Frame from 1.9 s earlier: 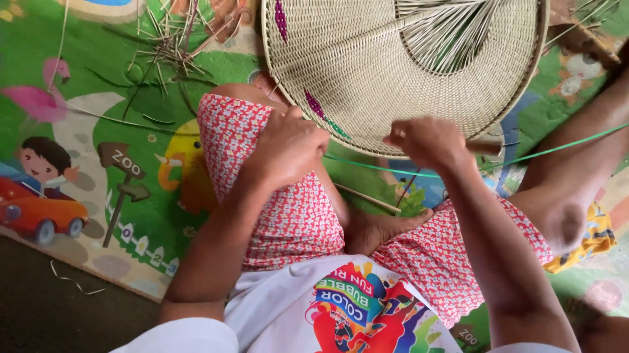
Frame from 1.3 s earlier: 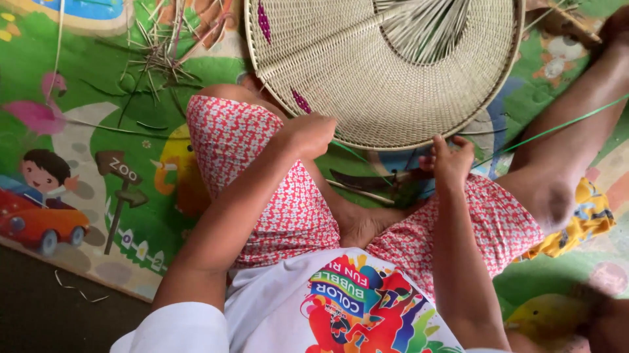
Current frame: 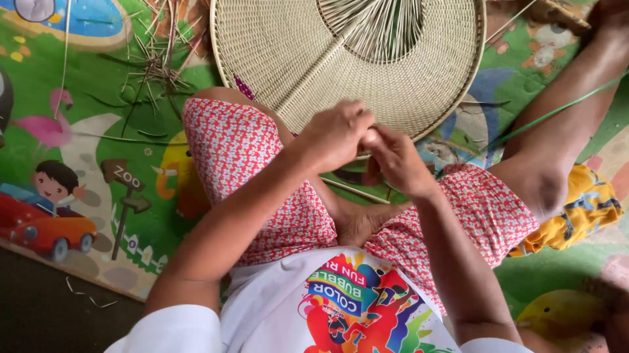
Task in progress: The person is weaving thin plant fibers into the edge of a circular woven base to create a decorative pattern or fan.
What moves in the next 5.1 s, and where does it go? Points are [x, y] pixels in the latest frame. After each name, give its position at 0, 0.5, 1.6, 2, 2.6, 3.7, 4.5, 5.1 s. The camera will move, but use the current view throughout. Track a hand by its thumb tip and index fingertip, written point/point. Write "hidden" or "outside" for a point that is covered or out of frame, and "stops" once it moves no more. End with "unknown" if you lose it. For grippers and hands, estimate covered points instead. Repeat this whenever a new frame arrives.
long green fiber strip: [506, 139] [332, 69] [365, 129] [329, 114] [329, 148] [333, 151] stops
pointed bamboo stick: [356, 191] [356, 191] [356, 191] [342, 184] [380, 163] [367, 154] stops
right hand: [368, 128]/[364, 141] [495, 135]/[492, 130] [362, 133]/[368, 136] [349, 189]/[355, 186] [371, 163]/[374, 162] [360, 152]/[359, 152] stops

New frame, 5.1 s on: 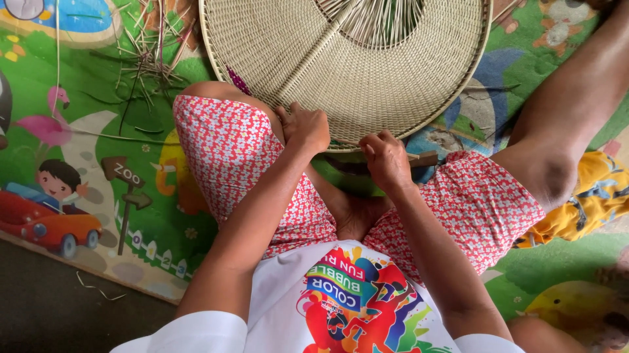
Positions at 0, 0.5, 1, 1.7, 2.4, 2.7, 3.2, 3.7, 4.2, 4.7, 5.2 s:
long green fiber strip: [336, 146] [336, 143] [337, 141] [332, 142] [337, 148] [363, 135] [339, 137] [337, 141] [337, 140] [336, 139] hidden
pointed bamboo stick: [366, 150] [366, 150] [392, 141] [383, 137] [355, 131] [392, 118] [375, 146] [369, 146] [370, 147] [369, 147] [390, 132]
left hand: [316, 127]/[315, 132] [320, 130]/[318, 136] [319, 129]/[318, 137] [309, 130]/[310, 133] [324, 130]/[326, 131] [354, 141]/[353, 140] [331, 131]/[327, 138] [320, 132]/[316, 139] [320, 134]/[316, 140] [320, 132]/[315, 137] [325, 133]/[319, 135]
right hand: [365, 144]/[363, 147] [365, 146]/[364, 146] [377, 141]/[376, 139] [376, 140]/[377, 135] [350, 143]/[351, 143] [380, 133]/[384, 138] [372, 144]/[382, 146] [366, 146]/[376, 143] [366, 144]/[377, 142] [366, 144]/[377, 141] [384, 132]/[393, 132]

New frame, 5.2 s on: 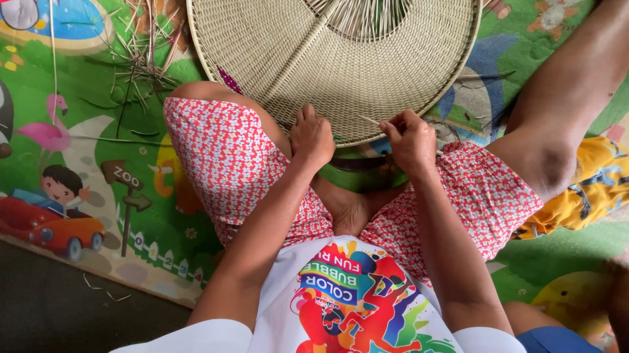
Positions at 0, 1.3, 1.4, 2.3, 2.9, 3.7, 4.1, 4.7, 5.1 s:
pointed bamboo stick: [387, 127] [371, 129] [357, 134] [393, 119] [379, 138] [376, 141] [375, 141] [392, 126] [396, 125]
left hand: [323, 131]/[317, 133] [326, 130]/[320, 124] [329, 130]/[324, 126] [345, 129]/[345, 128] [336, 133]/[329, 136] [338, 135]/[329, 135] [338, 137]/[329, 136] [344, 135]/[338, 135] [335, 132]/[335, 132]
right hand: [382, 127]/[391, 127] [361, 139]/[364, 137] [352, 140]/[356, 140] [381, 122]/[393, 129] [376, 140]/[388, 140] [374, 140]/[384, 140] [374, 140]/[384, 140] [386, 130]/[397, 129] [385, 131]/[394, 125]

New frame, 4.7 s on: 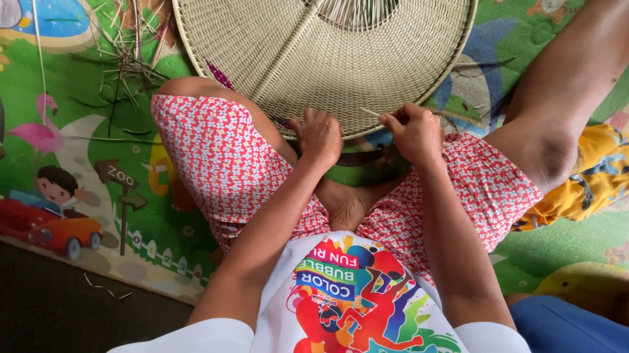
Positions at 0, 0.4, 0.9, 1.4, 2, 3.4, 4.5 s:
long green fiber strip: hidden hidden hidden [341, 132] [363, 136] [432, 128] [504, 117]
pointed bamboo stick: [388, 119] [393, 118] [369, 126] [374, 124] [375, 127] [508, 104] [408, 129]
left hand: [341, 130]/[334, 129] [331, 126]/[331, 127] [334, 131]/[325, 132] [328, 133]/[330, 119] [335, 153]/[351, 127] [342, 179]/[337, 153] [340, 180]/[339, 158]
right hand: [383, 123]/[393, 122] [381, 124]/[390, 118] [363, 131]/[366, 129] [377, 134]/[385, 133] [374, 136]/[384, 138] [520, 116]/[534, 122] [410, 146]/[421, 134]

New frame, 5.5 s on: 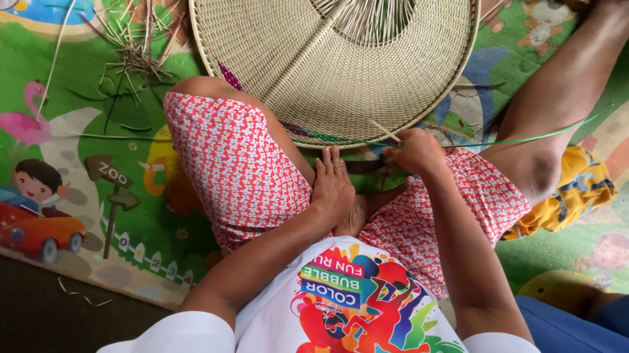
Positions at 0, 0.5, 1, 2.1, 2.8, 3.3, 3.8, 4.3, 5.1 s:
knife with wooden handle: [378, 165] [378, 165] [378, 165] [378, 165] [378, 165] [378, 165] [378, 165] [406, 172] [459, 131]
long green fiber strip: [477, 145] [486, 144] [495, 135] [514, 108] [519, 104] [518, 102] [521, 100] [511, 105] [535, 122]
pointed bamboo stick: [394, 137] [388, 138] [386, 140] [379, 136] [378, 135] [378, 135] hidden hidden [404, 173]
left hand: [343, 180]/[340, 159] [344, 180]/[341, 159] [344, 181]/[341, 159] [345, 180]/[341, 159] [344, 180]/[341, 159] [345, 179]/[341, 158] [289, 106]/[296, 89] [319, 129]/[320, 133] [336, 134]/[336, 137]
right hand: [388, 150]/[392, 148] [379, 151]/[386, 148] [377, 152]/[384, 150] [366, 148]/[371, 148] [372, 147]/[375, 147] [371, 147]/[375, 143] [382, 177]/[387, 174] [363, 171]/[362, 163] [421, 123]/[413, 125]

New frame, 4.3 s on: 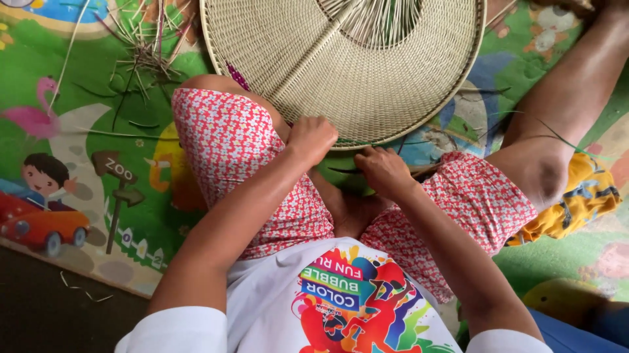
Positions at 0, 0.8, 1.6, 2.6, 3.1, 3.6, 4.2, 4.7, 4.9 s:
round woven fan: [342, 45] [343, 36] [387, 11] stops
knife with wooden handle: [409, 174] [463, 135] [449, 118] [401, 78] [400, 76] [398, 73] [401, 70] [398, 72] [397, 74]
long green fiber strip: [513, 112] [536, 130] [522, 136] [493, 138] [489, 124] [488, 122] [487, 122] [485, 122] [482, 131]
left hand: [322, 129]/[323, 133] [338, 135]/[338, 138] [341, 155]/[343, 154] [372, 146]/[375, 133] [368, 145]/[367, 146] [367, 145]/[366, 148] [366, 145]/[365, 147] [366, 144]/[365, 146] [329, 142]/[331, 148]
right hand: [364, 173]/[363, 164] [423, 127]/[415, 128] [400, 100]/[404, 96] [364, 103]/[381, 92] [362, 101]/[381, 93] stops

